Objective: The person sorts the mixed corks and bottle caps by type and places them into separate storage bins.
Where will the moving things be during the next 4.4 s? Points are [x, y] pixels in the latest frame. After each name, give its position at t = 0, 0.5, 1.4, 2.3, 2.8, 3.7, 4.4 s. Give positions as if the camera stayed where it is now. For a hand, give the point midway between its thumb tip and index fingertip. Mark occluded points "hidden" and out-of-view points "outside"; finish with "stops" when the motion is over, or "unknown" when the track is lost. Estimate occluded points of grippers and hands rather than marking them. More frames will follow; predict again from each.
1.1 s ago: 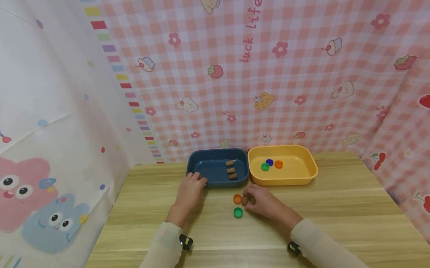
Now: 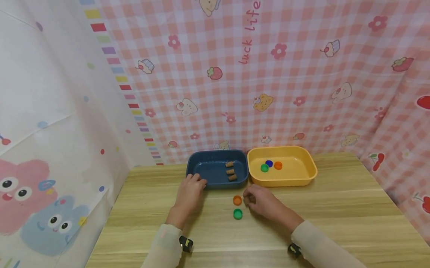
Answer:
brown cork: [247, 201] [248, 182] [237, 167] [233, 166] [232, 166] [208, 166] [208, 166]
right hand: [244, 198] [245, 182] [234, 167] [230, 165] [229, 166] [230, 166] [232, 177]

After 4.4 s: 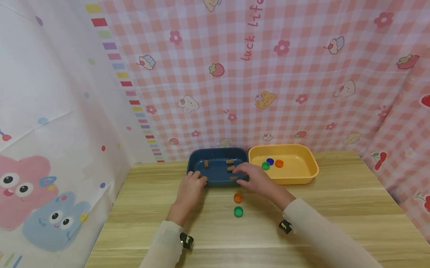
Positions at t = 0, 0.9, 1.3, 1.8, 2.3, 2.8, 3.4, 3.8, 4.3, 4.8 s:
orange bottle cap: [238, 197] [238, 197] [238, 197] [238, 199] [238, 199] [239, 199] [241, 199] [245, 199] [252, 195] [259, 185]
right hand: [233, 175] [234, 195] [233, 197] [233, 199] [233, 199] [233, 198] [235, 199] [238, 199] [245, 195] [252, 187]

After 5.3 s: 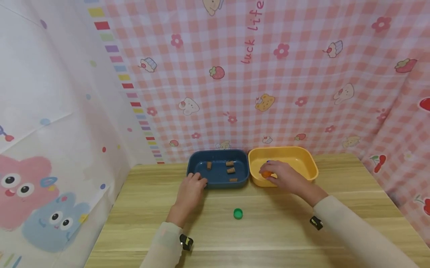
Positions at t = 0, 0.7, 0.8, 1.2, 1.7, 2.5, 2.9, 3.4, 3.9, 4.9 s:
orange bottle cap: [267, 174] [274, 165] [275, 165] [277, 164] [277, 166] [274, 172] stops
right hand: [260, 175] [268, 167] [268, 166] [271, 166] [271, 166] [269, 162] [268, 160] [269, 158] [266, 166] [251, 187]

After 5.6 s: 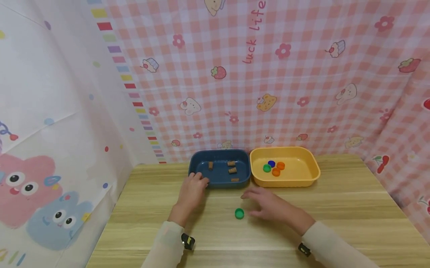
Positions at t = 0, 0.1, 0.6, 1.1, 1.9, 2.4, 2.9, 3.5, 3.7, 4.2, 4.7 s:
green bottle cap: [239, 214] [239, 214] [239, 214] [240, 214] [240, 215] [243, 214] [250, 204] [269, 183] [276, 175] [287, 167] [289, 166]
right hand: [243, 203] [240, 204] [234, 211] [235, 213] [235, 213] [237, 213] [244, 204] [262, 184] [270, 177] [279, 168] [281, 167]

